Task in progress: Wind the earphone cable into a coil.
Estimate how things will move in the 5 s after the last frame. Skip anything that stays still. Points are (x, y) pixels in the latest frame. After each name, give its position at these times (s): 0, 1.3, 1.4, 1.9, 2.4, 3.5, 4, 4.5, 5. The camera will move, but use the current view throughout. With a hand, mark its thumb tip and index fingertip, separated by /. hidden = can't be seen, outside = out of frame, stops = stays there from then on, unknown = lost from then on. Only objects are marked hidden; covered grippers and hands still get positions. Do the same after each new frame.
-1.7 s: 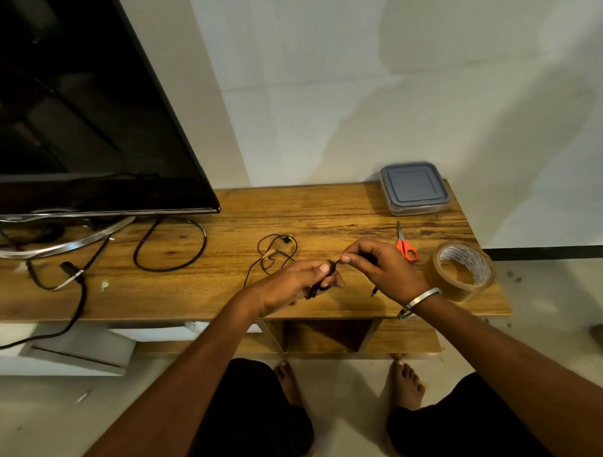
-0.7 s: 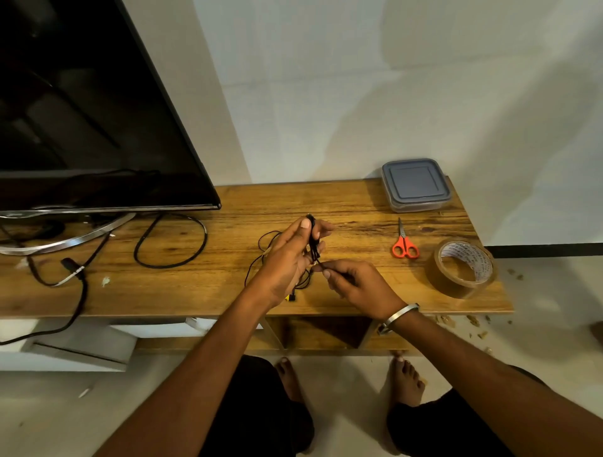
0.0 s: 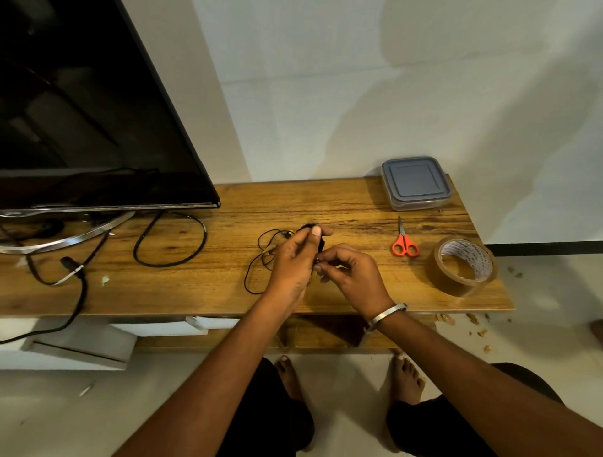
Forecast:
black coiled cable: (318, 244) (320, 251) (317, 252) (314, 254) (313, 249) (329, 235) (352, 210) (355, 207) (344, 207)
left hand: (318, 230)/(333, 235) (317, 235)/(330, 243) (317, 232)/(325, 243) (311, 233)/(320, 247) (306, 228)/(320, 229) (326, 210)/(334, 225) (331, 209)/(340, 206) (336, 203)/(342, 202) (334, 203)/(337, 201)
right hand: (317, 266)/(316, 260) (318, 264)/(315, 250) (320, 265)/(311, 252) (322, 257)/(312, 255) (312, 264)/(317, 247) (341, 237)/(339, 232) (360, 209)/(362, 206) (361, 205)/(366, 206) (350, 208)/(345, 196)

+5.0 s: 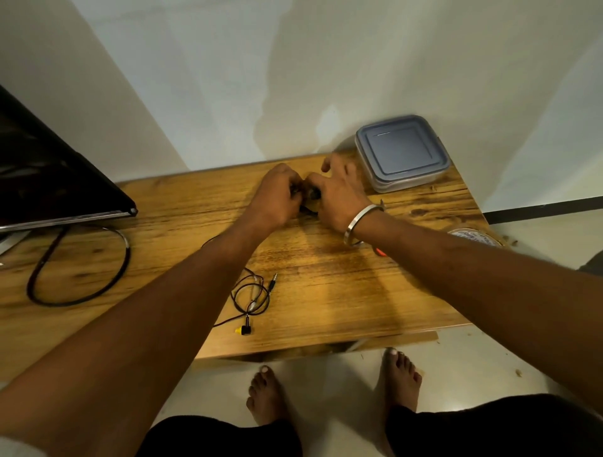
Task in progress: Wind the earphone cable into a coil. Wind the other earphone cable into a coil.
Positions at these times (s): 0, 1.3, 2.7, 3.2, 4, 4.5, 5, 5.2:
black earphones with yellow tips: (251, 294) (251, 285) (257, 276) (276, 265) (278, 267) (274, 271) (279, 269) (279, 269)
left hand: (296, 191)/(301, 188) (228, 286)/(239, 271) (212, 271)/(214, 273) (261, 281)/(267, 262) (268, 268)/(280, 238) (275, 268)/(278, 252) (244, 277)/(266, 268) (244, 282)/(267, 265)
right hand: (317, 197)/(310, 180) (279, 292)/(261, 280) (295, 268)/(288, 265) (298, 248)/(294, 238) (285, 259)/(275, 252) (278, 262)/(275, 254) (311, 238)/(299, 241) (311, 237)/(300, 239)

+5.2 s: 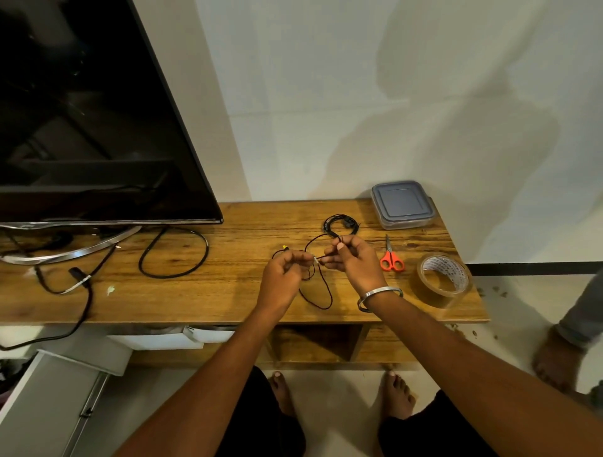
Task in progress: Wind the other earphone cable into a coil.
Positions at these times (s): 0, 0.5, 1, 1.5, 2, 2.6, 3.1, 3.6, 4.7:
black earphones with yellow tips: (316, 265) (317, 267) (322, 277) (331, 280) (331, 277) (336, 278) (331, 280) (324, 279) (317, 278)
left hand: (294, 267)/(312, 257) (296, 239)/(301, 238) (289, 234)/(295, 232) (326, 258)/(334, 263) (324, 250)/(326, 236) (331, 267)/(330, 262) (316, 255)/(320, 256) (301, 244)/(302, 254) (316, 240)/(318, 248)
right hand: (340, 244)/(333, 244) (347, 238)/(340, 236) (344, 247)/(341, 242) (335, 236)/(322, 244) (326, 244)/(322, 259) (332, 237)/(322, 244) (319, 253)/(321, 267) (349, 237)/(346, 248) (324, 254)/(319, 231)

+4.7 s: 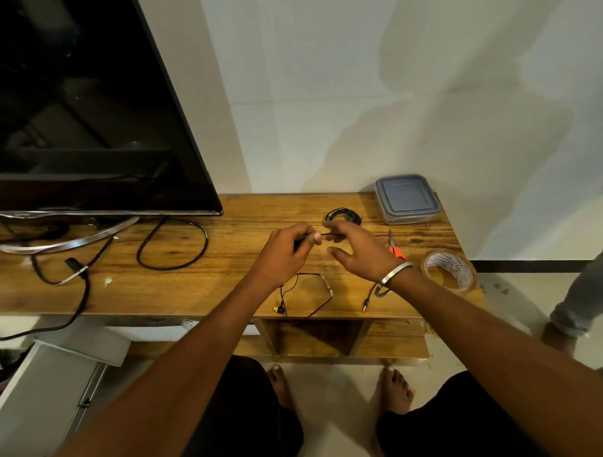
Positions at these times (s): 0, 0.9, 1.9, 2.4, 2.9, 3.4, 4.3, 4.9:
black earphones with yellow tips: (318, 273) (318, 238) (320, 238) (323, 234) (318, 241) (325, 236) stops
right hand: (326, 249)/(322, 225) (341, 241)/(341, 227) (325, 244)/(322, 233) (338, 232)/(334, 238) (323, 241)/(317, 240) (342, 239)/(335, 228) (325, 246)/(320, 232) (336, 235)/(330, 235)

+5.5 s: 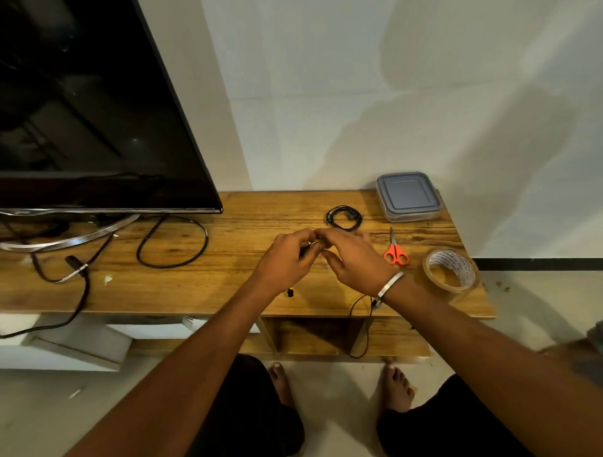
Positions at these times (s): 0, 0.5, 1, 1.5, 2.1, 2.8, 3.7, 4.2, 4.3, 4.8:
black earphones with yellow tips: (317, 243) (328, 236) (328, 246) (323, 248) (321, 246) (326, 244) (328, 249) (334, 247) (334, 250) (330, 242)
left hand: (321, 243)/(322, 242) (317, 247)/(315, 251) (320, 246)/(320, 252) (305, 242)/(310, 244) (276, 227)/(278, 234) (324, 250)/(328, 237) (324, 249)/(323, 261) (316, 244)/(319, 257) (321, 245)/(323, 256) (313, 248)/(317, 261)
right hand: (325, 251)/(313, 232) (346, 238)/(335, 227) (332, 257)/(323, 232) (341, 242)/(331, 242) (353, 246)/(348, 250) (334, 241)/(327, 242) (333, 246)/(326, 252) (337, 253)/(335, 232) (329, 255)/(325, 229) (345, 237)/(341, 245)

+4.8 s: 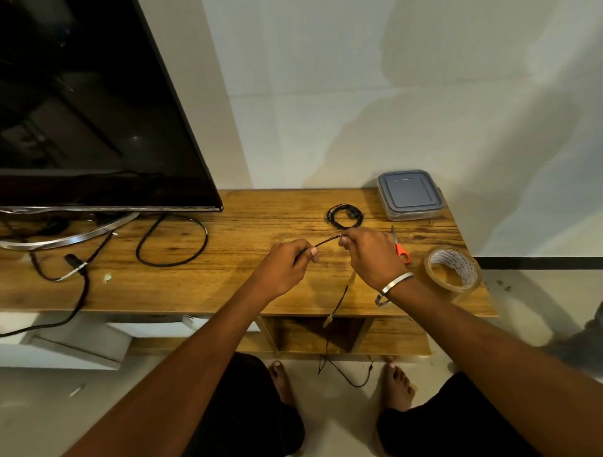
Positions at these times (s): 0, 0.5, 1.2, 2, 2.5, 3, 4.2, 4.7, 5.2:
black earphones with yellow tips: (331, 240) (336, 246) (327, 257) (312, 269) (315, 266) (315, 263) (318, 255) (313, 250) (313, 257)
left hand: (314, 247)/(318, 260) (315, 260)/(313, 279) (313, 230)/(326, 241) (317, 233)/(329, 237) (317, 251)/(323, 252) (315, 262)/(319, 265) (312, 229)/(324, 238) (320, 231)/(331, 234) (318, 258)/(326, 264)
right hand: (347, 235)/(342, 244) (359, 236)/(351, 244) (340, 263)/(334, 274) (312, 282)/(312, 286) (316, 288)/(312, 264) (323, 266)/(322, 258) (329, 259)/(319, 266) (312, 273)/(307, 287) (328, 256)/(323, 268)

